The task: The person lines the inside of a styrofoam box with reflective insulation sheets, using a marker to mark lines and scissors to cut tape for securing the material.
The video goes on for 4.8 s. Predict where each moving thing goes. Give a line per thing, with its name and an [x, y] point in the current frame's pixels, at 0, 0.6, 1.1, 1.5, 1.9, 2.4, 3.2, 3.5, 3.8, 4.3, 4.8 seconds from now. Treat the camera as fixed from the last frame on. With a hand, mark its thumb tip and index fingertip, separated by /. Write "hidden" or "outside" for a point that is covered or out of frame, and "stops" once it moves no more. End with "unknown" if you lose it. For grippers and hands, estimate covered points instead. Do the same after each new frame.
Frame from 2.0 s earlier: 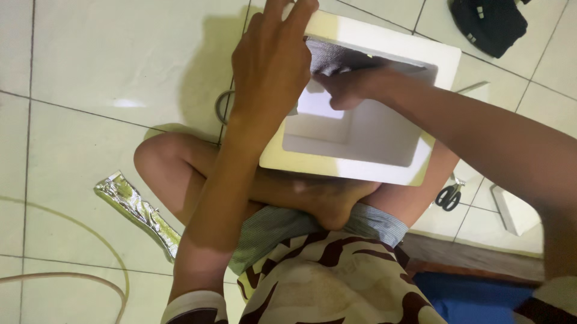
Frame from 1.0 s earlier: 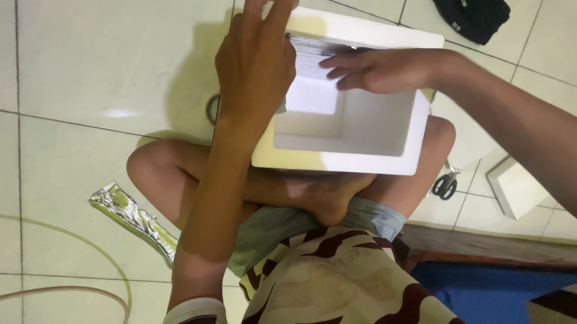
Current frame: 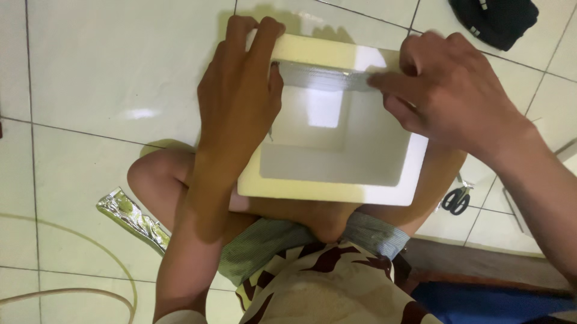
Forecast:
white styrofoam box: [335, 121] [330, 120] [323, 118] [317, 114] [312, 112] [310, 110] [309, 106] [310, 107] [307, 92] [313, 78] [305, 72]
reflective insulation sheet: [323, 78] [308, 77] [293, 76] [284, 74] [283, 69] [283, 66] [286, 62] [291, 59] [291, 60] [298, 50] [298, 43]
left hand: [270, 70]/[275, 28] [324, 138]/[322, 128] [273, 116]/[273, 92] [271, 111]/[275, 89] [263, 107]/[273, 89] [266, 103]/[274, 83] [278, 103]/[296, 76] [281, 103]/[286, 89] [282, 108]/[279, 100] [285, 92]/[281, 76] [278, 107]/[273, 78]
right hand: [393, 96]/[378, 83] [391, 89]/[362, 79] [374, 90]/[352, 79] [366, 82]/[345, 76] [364, 81]/[343, 74] [364, 78]/[342, 71] [364, 75]/[342, 67] [364, 75]/[341, 68] [361, 72]/[338, 66] [367, 69]/[347, 60] [503, 83]/[492, 74]

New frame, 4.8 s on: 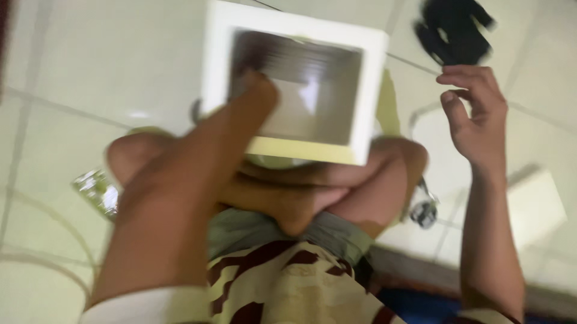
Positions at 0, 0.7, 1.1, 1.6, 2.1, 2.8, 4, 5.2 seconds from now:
white styrofoam box: [293, 86] [242, 87] [284, 92] [291, 87] [287, 86] [291, 80] [292, 84] [292, 103]
reflective insulation sheet: [288, 59] [249, 66] [280, 66] [277, 61] [276, 61] [280, 55] [291, 57] [279, 67]
white marker pen: [414, 199] [415, 198] [431, 196] hidden hidden [387, 182] [324, 45] [335, 52]
black marker cap: [420, 180] [418, 180] [436, 184] hidden hidden [366, 176] [312, 45] [319, 55]
left hand: [266, 114]/[264, 88] [255, 137]/[253, 102] [262, 131]/[260, 99] [262, 121]/[260, 92] [262, 117]/[260, 92] [260, 114]/[259, 94] [278, 107]/[280, 87] [263, 110]/[268, 100]
right hand: [447, 94]/[439, 86] [412, 198]/[418, 212] [425, 197]/[417, 194] [426, 173]/[414, 176] [413, 163]/[409, 158] [376, 185]/[372, 174] [333, 62]/[336, 34] [336, 65]/[345, 42]

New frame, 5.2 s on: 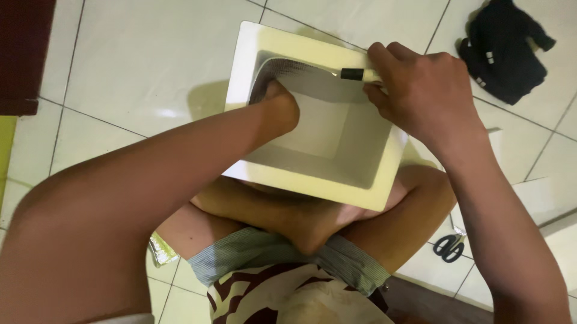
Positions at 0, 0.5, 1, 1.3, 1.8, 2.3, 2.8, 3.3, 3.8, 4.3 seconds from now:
white styrofoam box: [316, 117] [310, 117] [311, 113] [309, 109] [304, 107] [310, 104] [304, 101] [304, 101] [305, 104] [306, 114]
reflective insulation sheet: [302, 76] [299, 80] [305, 78] [308, 67] [307, 64] [313, 72] [313, 66] [311, 67] [308, 68] [307, 75]
white marker pen: [373, 76] [369, 79] [365, 79] [366, 77] [360, 74] [360, 73] [356, 72] [356, 73] [359, 74] [363, 79]
black marker cap: [352, 74] [348, 77] [346, 78] [346, 76] [340, 74] [339, 72] [336, 72] [335, 74] [338, 73] [343, 80]
left hand: [282, 119]/[288, 108] [275, 119]/[282, 106] [284, 112]/[293, 97] [301, 112]/[314, 95] [302, 113]/[333, 98] [287, 107]/[297, 94] [293, 107]/[296, 96] [292, 106]/[293, 97] [287, 108]/[286, 102] [295, 122]/[293, 118]
right hand: [370, 86]/[383, 63] [367, 86]/[382, 64] [361, 91]/[376, 66] [366, 91]/[379, 66] [375, 92]/[375, 67] [376, 87]/[376, 66] [359, 91]/[369, 62] [353, 87]/[370, 62] [358, 87]/[372, 60] [355, 100]/[377, 58]

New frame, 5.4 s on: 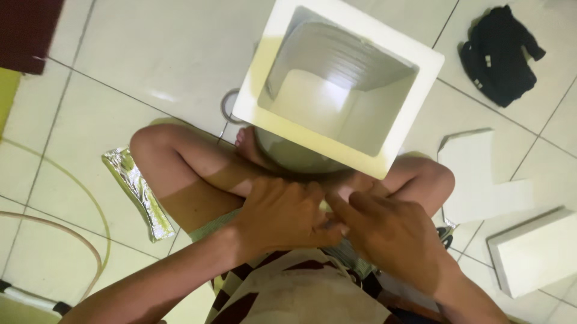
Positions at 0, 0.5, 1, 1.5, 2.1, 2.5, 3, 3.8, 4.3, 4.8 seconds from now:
white styrofoam box: [339, 83] [339, 83] [352, 94] [360, 98] [363, 100] stops
reflective insulation sheet: [332, 56] [332, 56] [332, 56] [343, 58] [346, 60] [345, 58] [345, 59] [347, 60] [349, 57] [350, 51]
white marker pen: [332, 208] [378, 159] [330, 91] [320, 86] [323, 88] [312, 96] [322, 88] [308, 97] [329, 79] [323, 70]
black marker cap: hidden [246, 91] [273, 50] [275, 57] [273, 68] [274, 71] [276, 74] stops
left hand: [344, 231]/[303, 212] [286, 141]/[251, 100] [294, 84]/[265, 49] [287, 81]/[265, 52] [286, 97]/[268, 65] [283, 95]/[270, 70] [280, 96]/[270, 73] stops
right hand: [360, 230]/[332, 192] [394, 182]/[390, 154] [346, 104]/[353, 94] [338, 101]/[339, 85] [341, 104]/[344, 90] [330, 108]/[329, 89] [336, 105]/[343, 93] [323, 110]/[326, 95] [340, 96]/[350, 84] [335, 89]/[345, 77]

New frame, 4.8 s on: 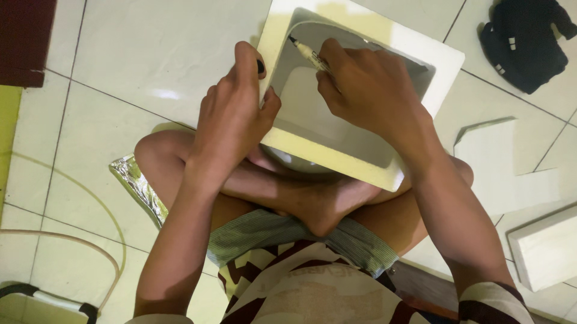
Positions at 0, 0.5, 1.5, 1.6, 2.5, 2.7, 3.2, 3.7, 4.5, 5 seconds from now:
white styrofoam box: [353, 88] [352, 89] [350, 92] [350, 92] [345, 89] [343, 87] [342, 86] [342, 86] [345, 60] [345, 60]
reflective insulation sheet: [335, 34] [334, 37] [331, 44] [332, 43] [338, 50] [337, 52] [338, 52] [349, 49] stops
white marker pen: [311, 56] [323, 65] [331, 61] [329, 60] [361, 96] [400, 98] [407, 85] [404, 157] [411, 242] [487, 191]
black marker cap: [261, 67] [261, 68] hidden hidden hidden hidden hidden hidden hidden [509, 177]
left hand: [271, 90]/[253, 67] [269, 90]/[253, 69] [283, 22]/[289, 12] [287, 24]/[290, 12] [278, 20]/[285, 11] [277, 19]/[282, 9] [277, 19]/[282, 12] [314, 28]/outside [373, 229]/[371, 210] [340, 65]/[346, 41]
right hand: [325, 75]/[335, 62] [332, 82]/[343, 68] [338, 81]/[352, 74] [333, 78]/[349, 72] [371, 116]/[379, 118] [403, 117]/[417, 108] [405, 100]/[421, 96] [412, 177]/[413, 160] [411, 243]/[411, 231] [472, 204]/[472, 199]

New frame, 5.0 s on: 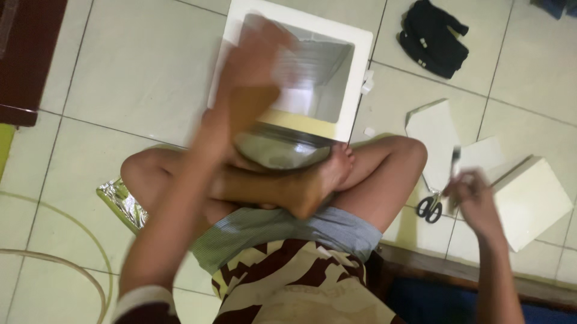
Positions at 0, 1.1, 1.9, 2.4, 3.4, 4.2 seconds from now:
white styrofoam box: [290, 74] [306, 164] [298, 51] stops
reflective insulation sheet: [302, 61] [240, 96] [318, 182] [346, 154] [334, 194] [317, 170]
white marker pen: [453, 178] [412, 230] stops
black marker cap: [456, 155] [346, 267] [346, 267] hidden hidden hidden
left hand: [292, 81]/[293, 61] [213, 16]/[227, 15] [303, 123]/[303, 123] [303, 90]/[306, 87] [282, 180]/[282, 170] [235, 157]/[230, 152]
right hand: [444, 193]/[444, 188] [340, 145]/[349, 128] [403, 70]/[394, 70] [399, 159]/[398, 163] [409, 205]/[396, 204] [393, 154]/[403, 146]

